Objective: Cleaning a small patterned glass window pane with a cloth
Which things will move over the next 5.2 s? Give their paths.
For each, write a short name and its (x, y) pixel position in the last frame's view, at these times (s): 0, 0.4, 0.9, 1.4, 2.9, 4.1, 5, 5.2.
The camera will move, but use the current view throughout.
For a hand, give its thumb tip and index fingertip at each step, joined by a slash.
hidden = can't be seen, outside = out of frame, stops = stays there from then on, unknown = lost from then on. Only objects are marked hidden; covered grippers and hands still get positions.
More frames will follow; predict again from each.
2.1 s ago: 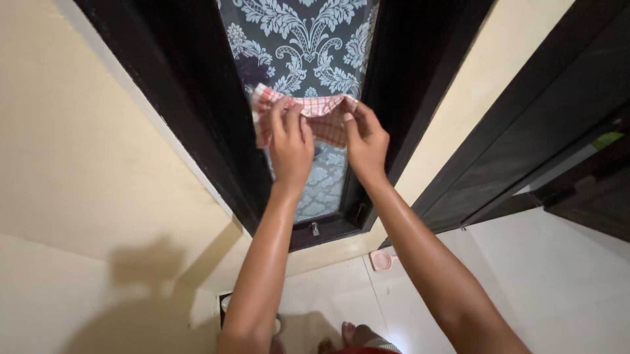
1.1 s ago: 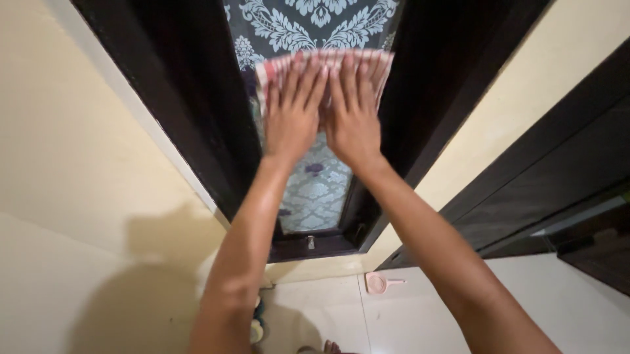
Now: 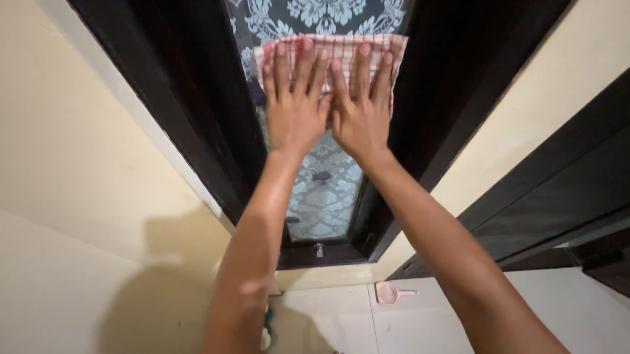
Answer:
red and white checkered cloth: (330, 69) (327, 84) (324, 99) (313, 86) (402, 91) (455, 117) (438, 145) (426, 138)
left hand: (336, 93)/(327, 51) (327, 107)/(321, 72) (326, 119)/(320, 87) (316, 111)/(307, 63) (398, 121)/(413, 84) (430, 141)/(456, 92) (413, 148)/(434, 125) (413, 145)/(416, 106)
right hand: (331, 95)/(335, 62) (330, 113)/(332, 83) (326, 127)/(327, 93) (311, 109)/(315, 76) (414, 119)/(412, 103) (440, 140)/(471, 110) (449, 141)/(443, 134) (439, 135)/(431, 138)

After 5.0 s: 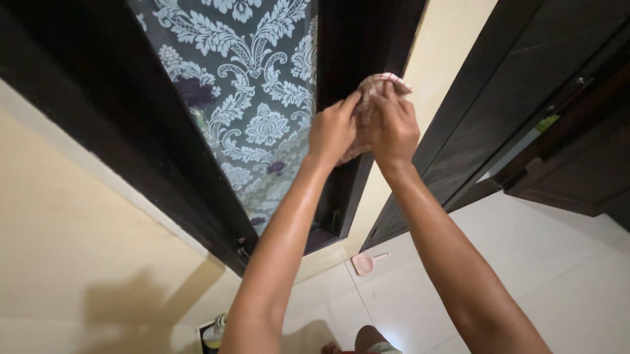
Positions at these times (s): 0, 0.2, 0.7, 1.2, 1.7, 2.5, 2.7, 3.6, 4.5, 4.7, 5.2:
red and white checkered cloth: (370, 108) (360, 104) (258, 111) (196, 106) (200, 102) (194, 79) (189, 72) (144, 128) (135, 119) (139, 124) (153, 133)
left hand: (350, 118)/(363, 93) (350, 114)/(343, 77) (237, 108)/(229, 101) (201, 114)/(172, 91) (195, 136)/(174, 115) (188, 91)/(163, 64) (186, 85)/(157, 56) (160, 161)/(137, 125) (155, 151)/(129, 124) (151, 155)/(132, 124) (162, 157)/(146, 131)
right hand: (378, 101)/(372, 97) (369, 97)/(363, 102) (275, 104)/(270, 86) (208, 120)/(205, 80) (201, 121)/(185, 89) (215, 99)/(183, 70) (203, 100)/(179, 66) (169, 146)/(142, 127) (162, 141)/(135, 107) (167, 145)/(140, 117) (174, 156)/(158, 131)

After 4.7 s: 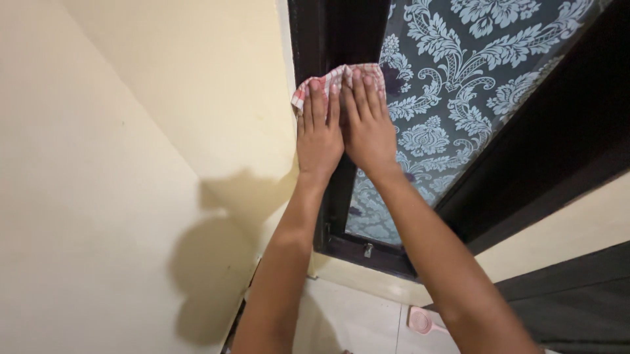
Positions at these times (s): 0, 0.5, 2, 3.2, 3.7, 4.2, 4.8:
red and white checkered cloth: (339, 88) (342, 100) (353, 152) (360, 177) (384, 190) (403, 191) (429, 198)
left hand: (331, 115)/(336, 86) (337, 121)/(341, 96) (344, 168)/(351, 153) (353, 198)/(359, 176) (374, 217)/(385, 190) (397, 217)/(406, 194) (426, 212)/(431, 195)
right hand: (345, 113)/(343, 83) (343, 124)/(346, 100) (356, 167)/(360, 159) (360, 196)/(367, 177) (389, 208)/(399, 186) (404, 212)/(416, 188) (433, 209)/(446, 192)

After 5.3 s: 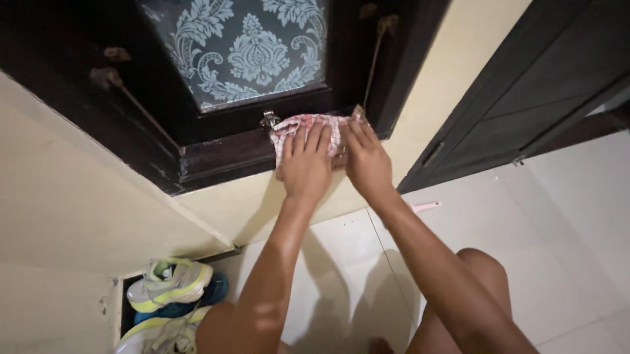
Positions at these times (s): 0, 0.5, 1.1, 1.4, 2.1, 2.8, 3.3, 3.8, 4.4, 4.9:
red and white checkered cloth: (320, 136) (320, 131) (350, 131) (359, 131) (344, 135) (323, 119) (322, 117) (318, 134) (306, 87) (302, 104)
left hand: (331, 154)/(328, 127) (329, 149)/(324, 125) (351, 154)/(355, 123) (358, 154)/(362, 125) (340, 152)/(332, 126) (322, 135)/(321, 105) (317, 134)/(313, 106) (302, 115)/(304, 111) (300, 99)/(285, 71) (286, 107)/(275, 77)
right hand: (349, 144)/(340, 124) (330, 142)/(339, 116) (371, 140)/(371, 145) (364, 157)/(379, 119) (348, 167)/(356, 138) (325, 141)/(325, 114) (322, 138)/(324, 109) (337, 115)/(334, 102) (304, 116)/(302, 86) (306, 124)/(299, 96)

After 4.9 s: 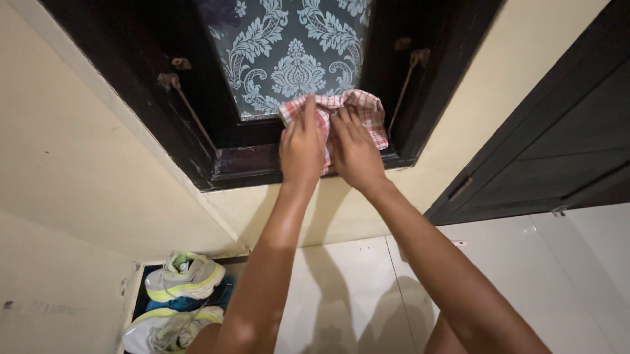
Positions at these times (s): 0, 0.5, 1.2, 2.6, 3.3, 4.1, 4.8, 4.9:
red and white checkered cloth: (333, 123) (311, 102) (291, 119) (321, 66) outside outside outside outside
left hand: (317, 124)/(311, 96) (302, 98)/(295, 73) (277, 129)/(273, 120) (319, 91)/(319, 67) (309, 36)/outside outside outside outside
right hand: (334, 142)/(331, 115) (322, 138)/(314, 101) (292, 146)/(281, 117) (316, 94)/(328, 59) (321, 41)/outside outside outside outside

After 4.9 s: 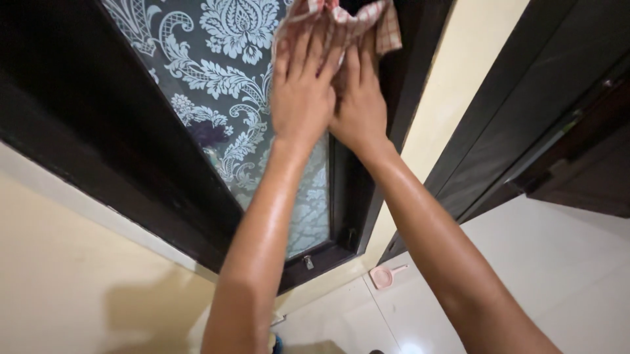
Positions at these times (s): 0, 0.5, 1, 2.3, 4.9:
red and white checkered cloth: (339, 34) (273, 99) (196, 111) (278, 133) hidden
left hand: (326, 76)/(342, 26) (269, 122)/(264, 103) (203, 159)/(197, 125) (274, 148)/(274, 120) unknown
right hand: (327, 90)/(351, 38) (281, 146)/(277, 101) (221, 173)/(200, 129) (296, 151)/(292, 126) unknown

